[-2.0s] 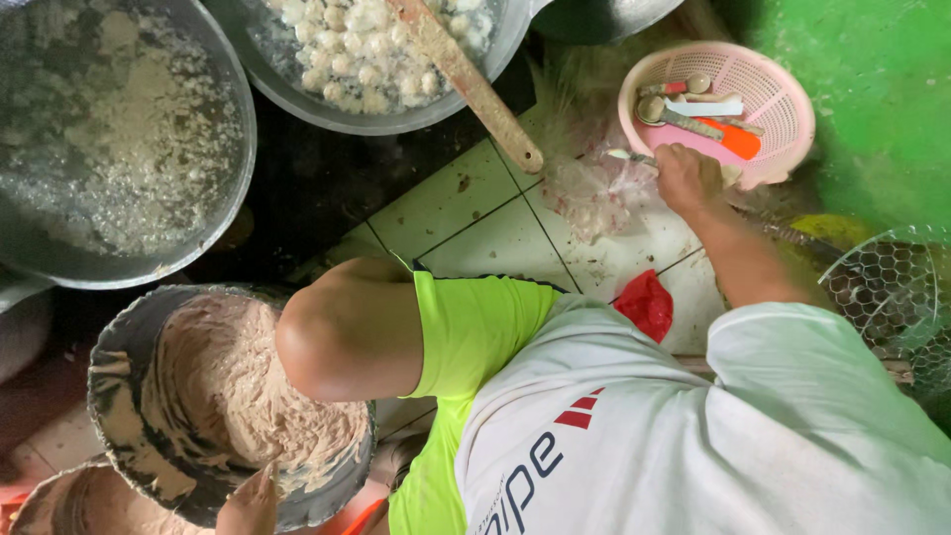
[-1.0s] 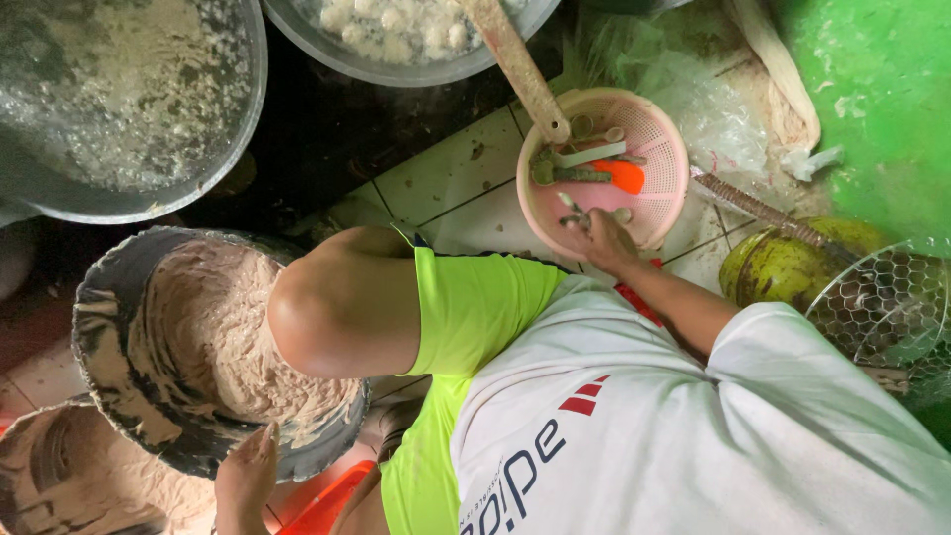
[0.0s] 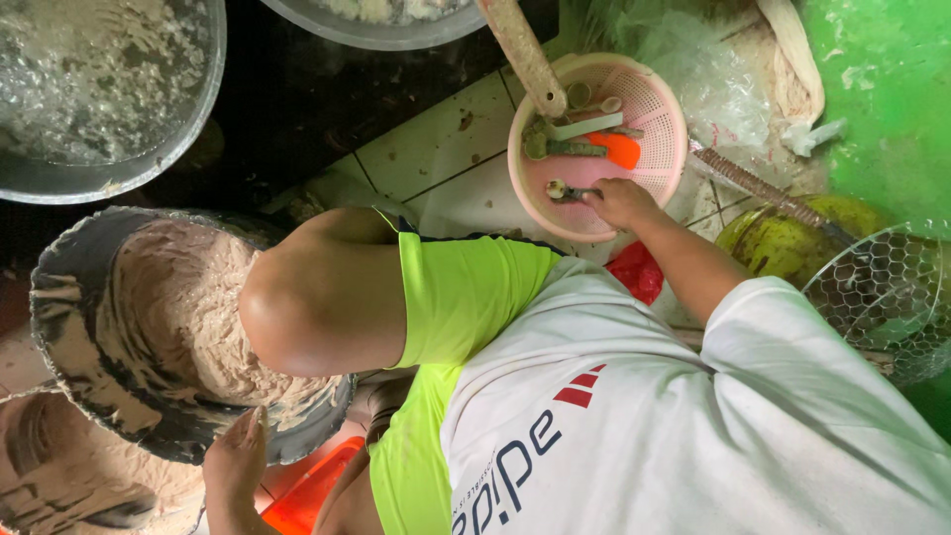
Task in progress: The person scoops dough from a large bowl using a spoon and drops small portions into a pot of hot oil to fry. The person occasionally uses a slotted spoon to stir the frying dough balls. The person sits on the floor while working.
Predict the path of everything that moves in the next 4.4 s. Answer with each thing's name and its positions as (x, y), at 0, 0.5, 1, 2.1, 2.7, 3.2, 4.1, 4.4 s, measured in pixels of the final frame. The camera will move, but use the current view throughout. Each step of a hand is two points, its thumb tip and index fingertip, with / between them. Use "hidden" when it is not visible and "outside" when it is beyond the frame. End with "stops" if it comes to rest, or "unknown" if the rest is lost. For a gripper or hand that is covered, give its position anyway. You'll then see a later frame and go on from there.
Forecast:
round measuring spoon with pale green handle: (557, 146) (557, 146) (566, 145) hidden (141, 16) outside (143, 368) (115, 334)
left hand: (260, 414)/(254, 412) (262, 426)/(256, 427) (273, 426)/(277, 440) (270, 351)/(293, 348) (248, 330)/(254, 339) (179, 295)/(180, 282) (215, 352)/(205, 338) (222, 358)/(212, 343)
right hand: (579, 195)/(588, 188) (593, 148)/(599, 115) (574, 153)/(580, 123) (523, 112)/(523, 83) (200, 6)/outside (91, 215)/(55, 195) (198, 326)/(166, 323) (164, 299)/(139, 286)

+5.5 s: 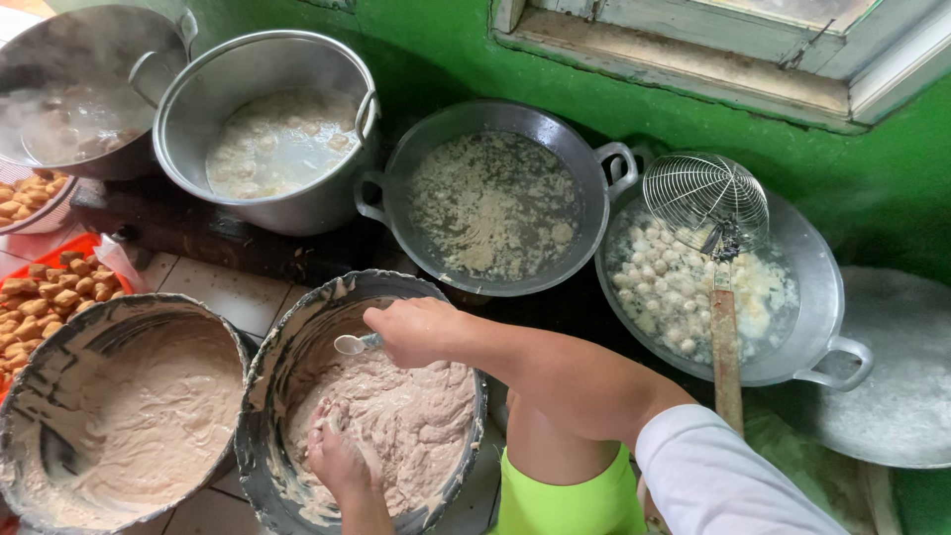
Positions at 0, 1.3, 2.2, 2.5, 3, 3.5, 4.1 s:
left hand: (327, 416)/(324, 401) (335, 413)/(333, 396) (338, 411)/(335, 397) (338, 413)/(337, 397) (350, 410)/(345, 396) (351, 410)/(349, 393) (340, 413)/(337, 397)

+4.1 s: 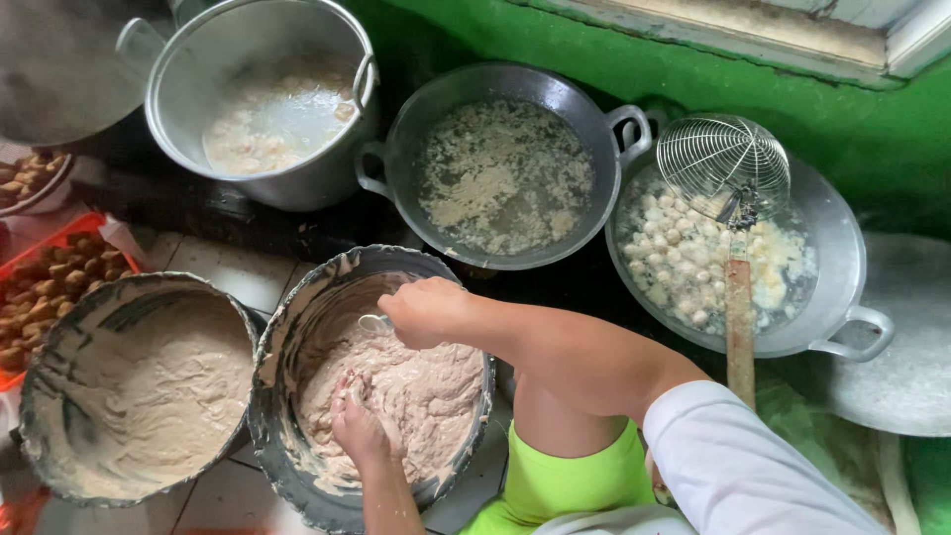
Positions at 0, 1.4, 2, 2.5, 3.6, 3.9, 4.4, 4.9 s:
round measuring spoon with pale green handle: (377, 322) (377, 323) (378, 325) (378, 325) (417, 287) (415, 291) (416, 296) (480, 212)
left hand: (351, 387)/(347, 372) (351, 385)/(346, 371) (349, 388)/(348, 371) (348, 388)/(347, 371) (385, 349)/(381, 335) (384, 357)/(381, 343) (384, 357)/(379, 346) (322, 404)/(312, 403)
right hand: (411, 327)/(404, 319) (408, 327)/(400, 317) (407, 328)/(400, 319) (406, 328)/(398, 319) (436, 295)/(425, 270) (436, 298)/(426, 277) (435, 306)/(425, 282) (503, 220)/(497, 200)

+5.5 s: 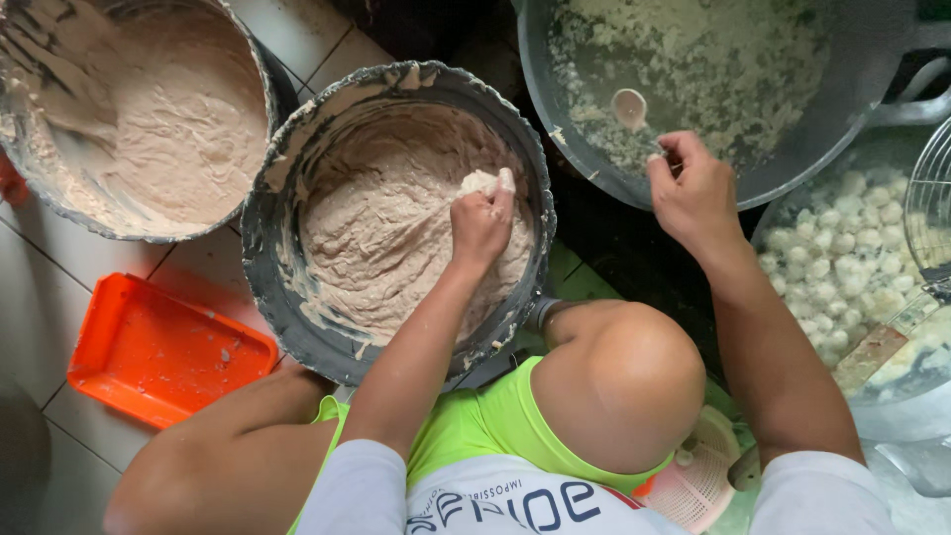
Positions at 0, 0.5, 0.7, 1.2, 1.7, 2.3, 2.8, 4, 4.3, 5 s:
round measuring spoon with pale green handle: (642, 126) (539, 218) (592, 166) (544, 211) (632, 151) (545, 213) (628, 134) (589, 184) (547, 218) (642, 140)
left hand: (510, 180)/(501, 201) (527, 209)/(515, 205) (509, 203)/(486, 207) (532, 206)/(520, 208) (525, 205)/(503, 213) (514, 212)/(487, 208) (400, 237)/(387, 248) (534, 207)/(515, 217) (541, 212)/(522, 214) (455, 299)/(434, 299)
right hand: (649, 157)/(655, 143) (568, 234)/(552, 219) (610, 192)/(606, 168) (570, 233)/(557, 207) (647, 172)/(650, 148) (570, 230)/(552, 218) (648, 159)/(650, 137) (610, 208)/(606, 188) (569, 237)/(556, 221) (652, 169)/(661, 138)

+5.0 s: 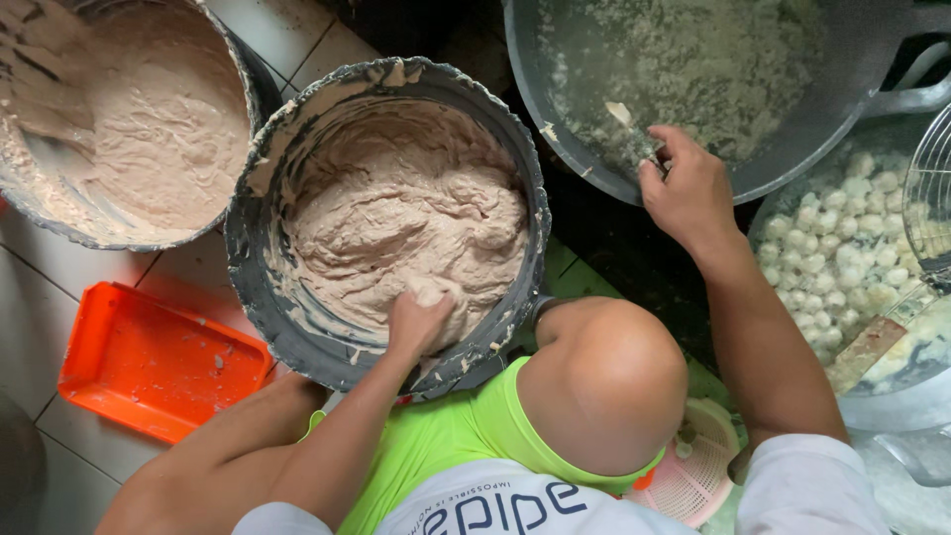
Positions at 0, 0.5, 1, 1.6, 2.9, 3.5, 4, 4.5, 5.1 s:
round measuring spoon with pale green handle: (636, 132) (543, 207) (622, 143) (561, 195) (657, 110) (557, 200) (555, 204) (577, 163) (646, 103)
left hand: (450, 297)/(429, 297) (532, 209)/(515, 207) (523, 198)/(498, 212) (525, 198)/(507, 205) (500, 189)/(484, 198) (521, 202)/(507, 205) (532, 208)/(513, 213) (426, 187)/(379, 187) (512, 191)/(501, 209)
right hand: (647, 162)/(655, 129) (566, 228)/(555, 211) (641, 166)/(646, 138) (583, 220)/(571, 197) (666, 143)/(672, 125) (584, 219)/(572, 204) (586, 220)/(577, 196) (594, 188)/(588, 169) (646, 144)/(655, 125)

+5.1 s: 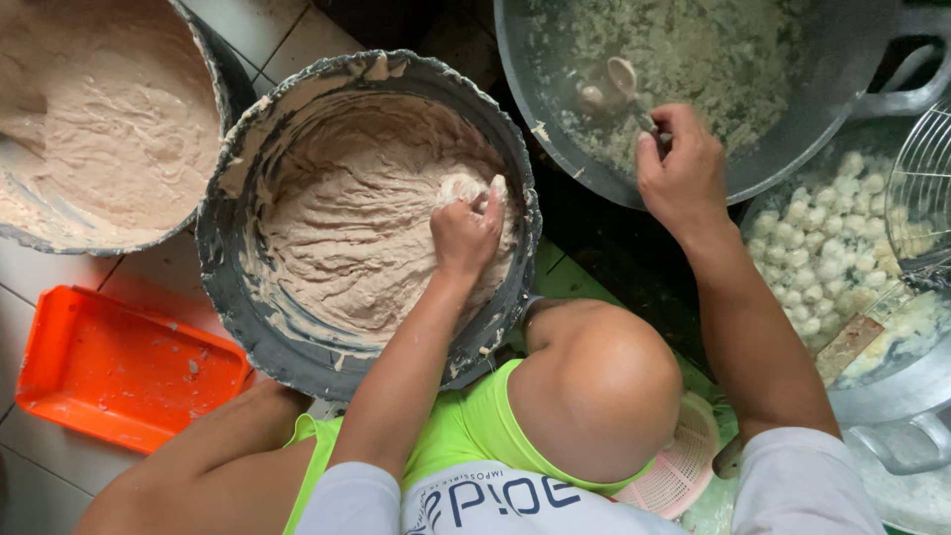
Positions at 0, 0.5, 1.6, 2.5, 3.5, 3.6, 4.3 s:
round measuring spoon with pale green handle: (635, 100) (533, 207) (596, 139) (624, 117) (539, 207) (569, 167) (532, 215)
left hand: (499, 187)/(487, 205) (519, 197)/(502, 197) (507, 196)/(485, 202) (408, 246)/(387, 259) (515, 199)/(494, 205) (505, 191)/(477, 207) (521, 203)/(508, 205)
right hand: (635, 141)/(644, 122) (564, 224)/(546, 205) (613, 171)/(610, 145) (638, 149)/(642, 122) (571, 222)/(556, 208) (591, 196)/(579, 177) (558, 233)/(544, 213)

